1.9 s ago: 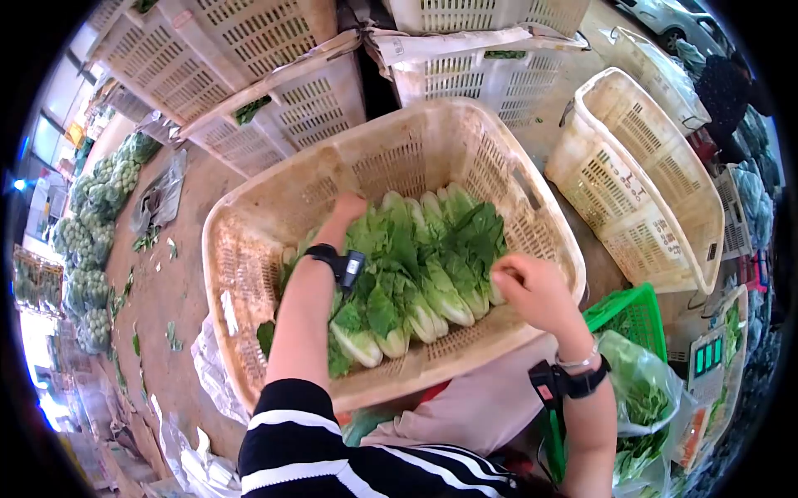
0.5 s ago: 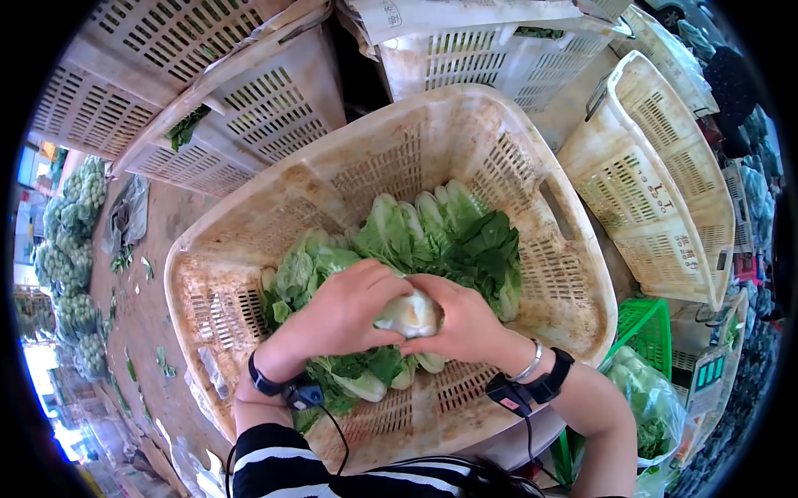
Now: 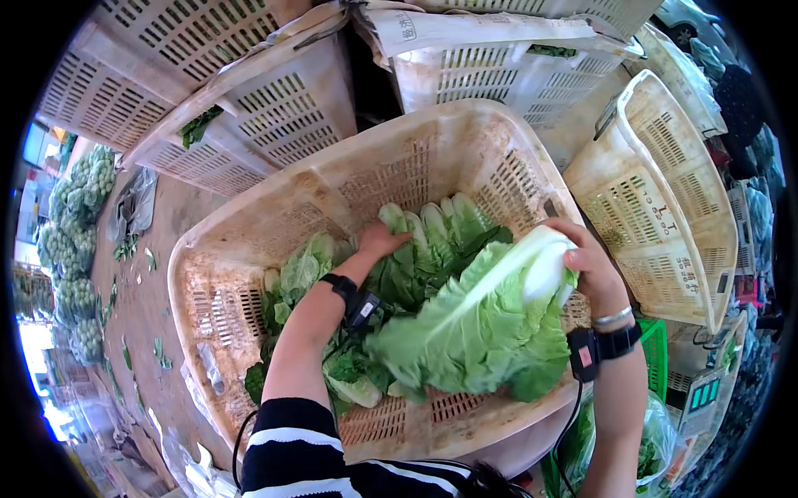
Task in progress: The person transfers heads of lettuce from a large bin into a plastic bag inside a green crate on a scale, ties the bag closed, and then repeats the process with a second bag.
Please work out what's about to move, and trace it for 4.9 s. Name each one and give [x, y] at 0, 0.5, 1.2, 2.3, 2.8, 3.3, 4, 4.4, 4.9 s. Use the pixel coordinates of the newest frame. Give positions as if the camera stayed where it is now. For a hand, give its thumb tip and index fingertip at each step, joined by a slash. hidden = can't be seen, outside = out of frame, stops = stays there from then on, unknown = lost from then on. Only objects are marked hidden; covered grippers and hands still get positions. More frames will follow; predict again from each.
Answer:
large lettuce head: [486, 317] [468, 318] [479, 375] [479, 375] [479, 375] [479, 375] hidden hidden hidden
large lettuce head: [397, 259] [393, 255] [482, 366] [482, 420] [456, 411] [526, 417] [486, 356] [575, 496] [575, 496]
large lettuce head: [420, 247] [420, 247] [420, 247] [420, 247] [420, 247] [420, 247] [334, 309] [426, 379] [432, 369]
left hand: [406, 231]/[378, 223] [404, 217]/[383, 217] [482, 393]/[493, 339] [487, 404]/[505, 346] [482, 312]/[472, 284] [382, 248]/[366, 252] [304, 327]/[323, 242] [449, 391]/[487, 340] [494, 396]/[503, 348]
right hand: [562, 256]/[536, 224] [474, 279]/[479, 251] [499, 401]/[537, 356] [535, 365]/[528, 358] [739, 274]/[736, 261] [543, 386]/[542, 344] [487, 305]/[497, 296] [526, 367]/[510, 336] [517, 368]/[542, 348]

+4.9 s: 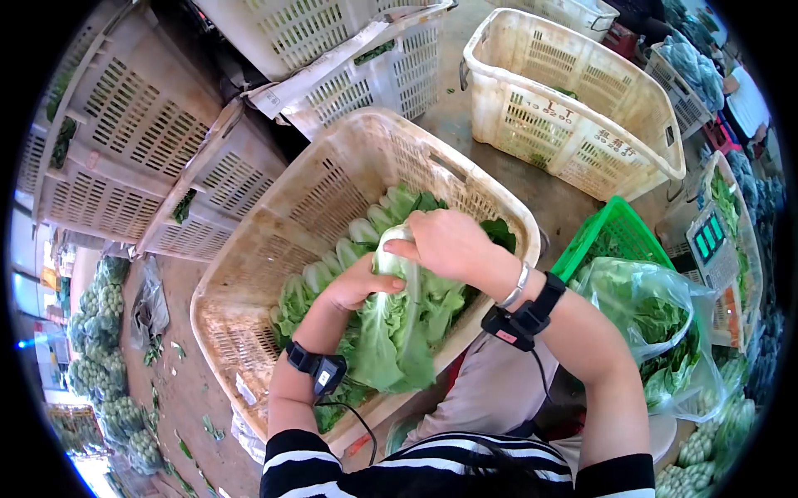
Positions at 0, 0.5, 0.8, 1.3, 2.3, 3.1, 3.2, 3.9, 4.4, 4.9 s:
large lettuce head: [443, 299] [443, 299] [443, 299] [443, 299] [424, 236] hidden hidden [702, 372] [676, 313] [686, 337]
large lettuce head: [394, 311] [413, 280] [373, 305] [402, 271] [401, 275] [512, 409] [527, 417] [611, 392] [605, 355] [606, 320]
torn lettuce leaf: hidden hidden [475, 313] [521, 72] hidden hidden hidden hidden hidden hidden
left hand: [403, 282]/[411, 255] [428, 290]/[408, 233] [392, 305]/[396, 263] [385, 219]/[399, 229] [400, 239]/[397, 227] [598, 427]/[611, 364] [618, 431]/[629, 378] [632, 364]/[647, 356] [619, 331]/[616, 316] [637, 305]/[613, 306]
right hand: [393, 246]/[427, 236] [420, 259]/[432, 217] [459, 265]/[451, 251] [438, 164]/[443, 161] [416, 229]/[435, 217] [673, 437]/[675, 396] [677, 435]/[674, 401] [685, 311]/[669, 308] [659, 310]/[664, 282] [631, 365]/[658, 318]

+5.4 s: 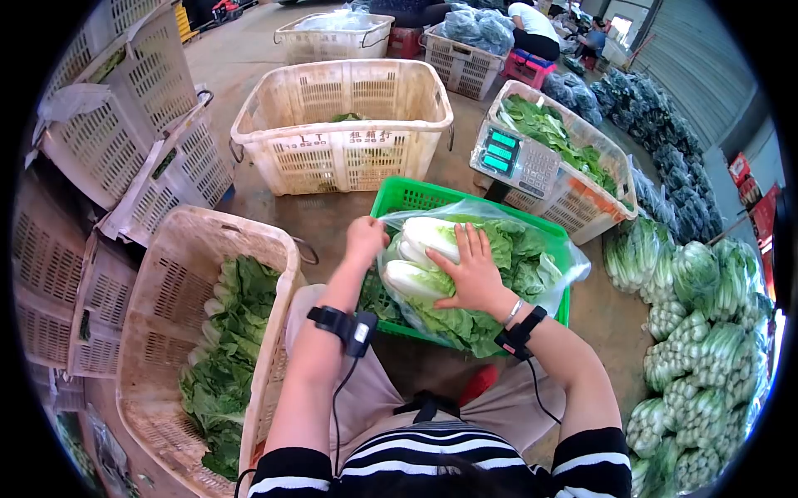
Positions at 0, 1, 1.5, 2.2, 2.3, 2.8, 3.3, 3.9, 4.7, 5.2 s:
large lettuce head: [449, 242] [462, 215] hidden hidden hidden hidden hidden hidden hidden hidden
lettuce head with white stem: hidden hidden hidden [225, 361] [225, 361] [225, 361] [251, 349] [158, 289] [212, 253] [199, 268]
lettuce head with white stem: hidden hidden hidden [266, 334] [266, 334] [266, 334] [266, 334] [266, 334] [270, 333] [170, 321]
clear plastic bag: [474, 271] [478, 245] [479, 262] [478, 251] [481, 245] [469, 253] [472, 255] [477, 260] stops
left hand: [384, 221]/[385, 227] [396, 124]/[440, 147] [451, 134]/[454, 150] [465, 159]/[469, 169] [459, 174]/[457, 179] [237, 366]/[236, 357] [278, 367]/[279, 360] [165, 281]/[162, 259] [272, 336]/[273, 324] [154, 326]/[160, 296]
right hand: [440, 300]/[429, 245] [458, 269]/[447, 215] [412, 269]/[411, 226] [446, 239]/[457, 208] [437, 243]/[451, 209] [435, 247]/[446, 217] [432, 258]/[438, 235] [213, 294]/[209, 249] [219, 211]/[232, 201] [214, 228]/[220, 218]

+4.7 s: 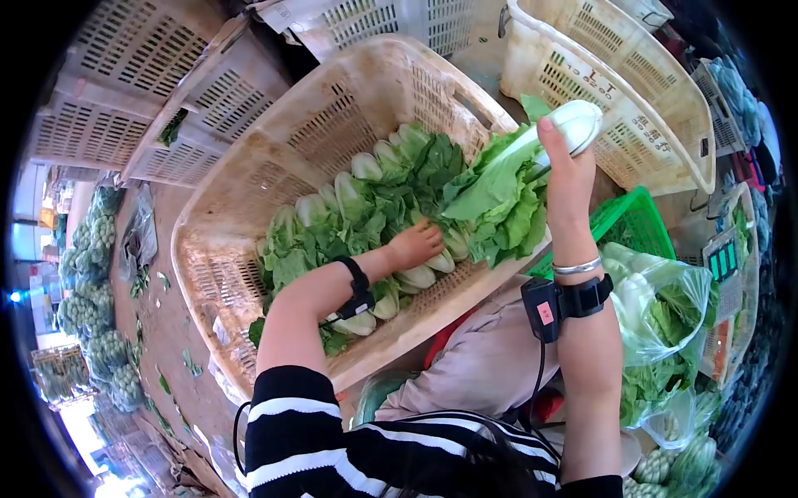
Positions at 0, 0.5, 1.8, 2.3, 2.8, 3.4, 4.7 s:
lettuce head with white stem: [517, 181] [535, 230] [522, 247] [612, 326] outside outside outside
lettuce head with white stem: [430, 247] [331, 197] [480, 182] [514, 207] hidden hidden hidden
lettuce head with white stem: [411, 273] [411, 273] [410, 266] [275, 147] outside [592, 475] [620, 490]
left hand: [430, 251]/[440, 240] [301, 200]/[332, 151] [394, 300]/[400, 283] [228, 111]/[225, 86] [734, 335]/[694, 261] [631, 421]/[656, 363] [646, 481]/[643, 427]
right hand: [545, 116]/[555, 111] [556, 153]/[553, 133] [541, 170]/[548, 139] [619, 196]/[617, 146] [675, 407]/[696, 338] [642, 437]/[650, 398] [663, 449]/[679, 396]

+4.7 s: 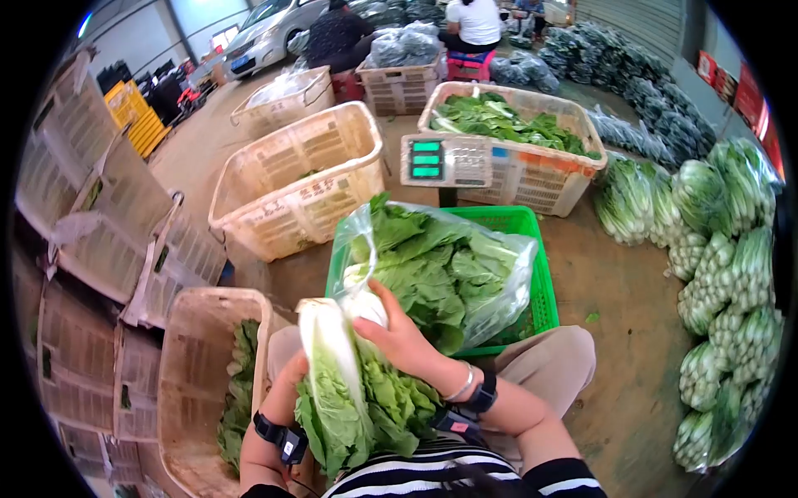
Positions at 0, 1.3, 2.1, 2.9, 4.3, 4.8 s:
lettuce head with white stem: [394, 380] hidden [390, 290] hidden hidden hidden
lettuce head with white stem: [332, 380] [246, 391] [246, 391] [226, 414] hidden hidden
clear plastic bag: [436, 271] [436, 271] [408, 286] [384, 277] [415, 270] [441, 277]
left hand: [296, 353]/[331, 333] [229, 372]/[226, 364] [312, 268]/[312, 266] [211, 390]/[215, 391] [322, 232]/[339, 220] [445, 246]/[439, 250]
right hand: [348, 321]/[365, 281] [360, 276]/[366, 273] [393, 296]/[403, 269] [337, 359]/[335, 349] [388, 297]/[383, 257] [439, 311]/[446, 286]

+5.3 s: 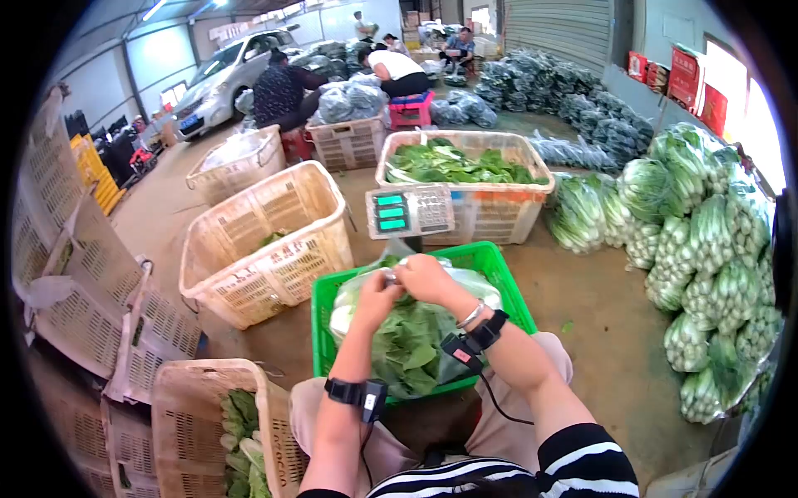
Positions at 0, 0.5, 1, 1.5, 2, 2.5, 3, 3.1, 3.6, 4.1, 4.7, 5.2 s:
clear plastic bag: [411, 324] [432, 330] [425, 328] [420, 331] [420, 330] [427, 331] [425, 332] [424, 334] [421, 326] [423, 323] [417, 330] [420, 319]
left hand: [409, 287]/[408, 280] [429, 286]/[407, 275] [404, 293]/[412, 301] [428, 312]/[428, 310] [424, 295]/[429, 307] [426, 303]/[414, 323] [420, 326]/[422, 320] [418, 323]/[421, 319] [422, 305]/[417, 304] [420, 310]/[412, 312] [412, 316]/[413, 322] [417, 322]/[410, 328]
right hand: [407, 283]/[413, 287] [422, 300]/[424, 308] [435, 314]/[438, 316] [409, 301]/[408, 298] [429, 300]/[425, 296] [425, 330]/[430, 329] [421, 295]/[421, 296] [423, 291]/[424, 293] [425, 305]/[420, 299] [423, 302]/[420, 299] [429, 304]/[429, 302] [431, 315]/[426, 316]

